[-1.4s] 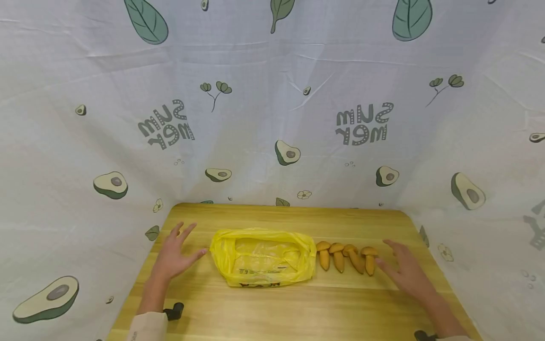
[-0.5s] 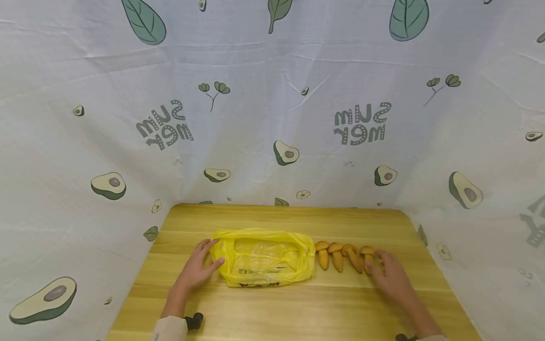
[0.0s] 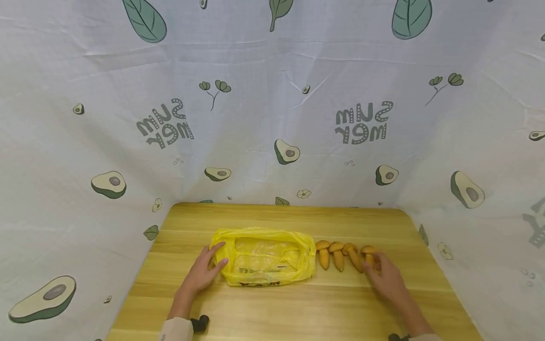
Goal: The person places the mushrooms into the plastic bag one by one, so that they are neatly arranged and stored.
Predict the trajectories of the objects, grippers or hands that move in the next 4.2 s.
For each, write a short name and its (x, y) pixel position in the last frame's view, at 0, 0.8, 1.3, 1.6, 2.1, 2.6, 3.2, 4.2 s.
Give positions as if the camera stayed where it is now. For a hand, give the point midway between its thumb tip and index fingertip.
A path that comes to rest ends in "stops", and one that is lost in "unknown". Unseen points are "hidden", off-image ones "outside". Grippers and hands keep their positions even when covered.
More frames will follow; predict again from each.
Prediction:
orange mushroom: (370, 258) (366, 258) (373, 254) (366, 250) (343, 246) (321, 243) (294, 243) (262, 250)
right hand: (381, 261) (378, 262) (385, 260) (378, 256) (355, 252) (332, 249) (303, 250) (272, 256)

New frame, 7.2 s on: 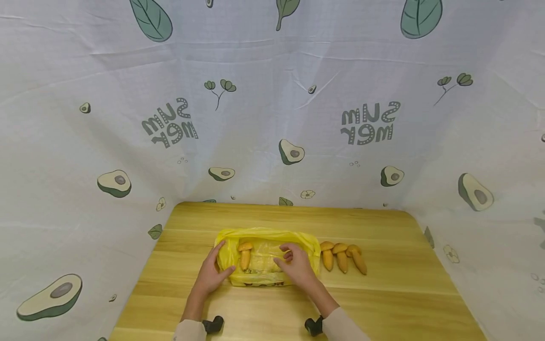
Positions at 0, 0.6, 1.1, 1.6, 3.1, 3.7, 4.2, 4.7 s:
right hand: (286, 257) (305, 253) (324, 250) (342, 251) (368, 259) stops

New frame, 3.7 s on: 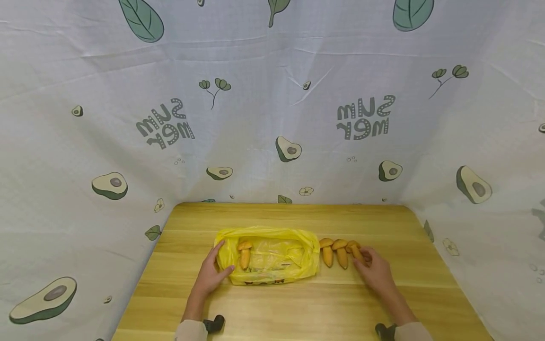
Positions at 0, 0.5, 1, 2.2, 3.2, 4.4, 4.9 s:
orange mushroom: (356, 252) (357, 253) (358, 252) (349, 246) (335, 240) (313, 237) (302, 239)
right hand: (368, 257) (368, 258) (370, 257) (361, 251) (347, 246) (324, 243) (313, 245)

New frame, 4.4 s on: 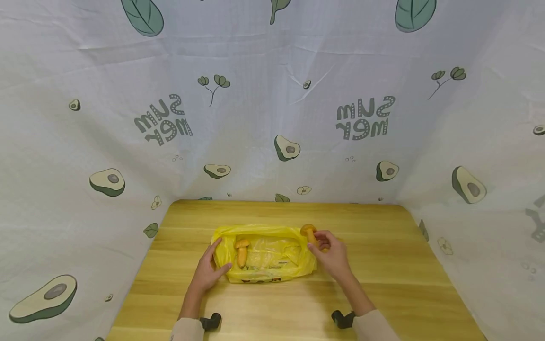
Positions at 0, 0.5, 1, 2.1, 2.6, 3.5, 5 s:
orange mushroom: (311, 236) (300, 238) (293, 237) (274, 242) (268, 244) (259, 248) (256, 250)
right hand: (321, 242) (311, 244) (302, 244) (282, 248) (276, 250) (267, 253) (266, 256)

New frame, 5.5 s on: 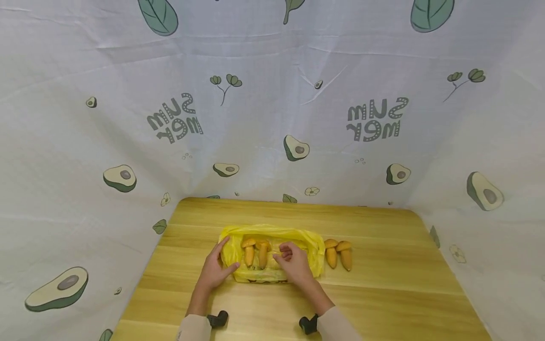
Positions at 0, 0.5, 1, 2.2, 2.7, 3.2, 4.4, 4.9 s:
right hand: (285, 255) (300, 253) (314, 252) (349, 252) (358, 253) stops

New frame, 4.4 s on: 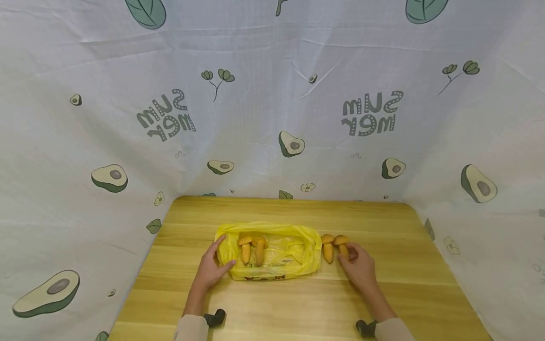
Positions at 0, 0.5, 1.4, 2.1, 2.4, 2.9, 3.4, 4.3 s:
orange mushroom: (342, 247) (343, 246) (335, 241) (325, 236) (319, 236) (308, 237) (299, 239) (283, 243)
right hand: (353, 252) (354, 251) (346, 246) (335, 243) (329, 241) (318, 243) (308, 245) (290, 248)

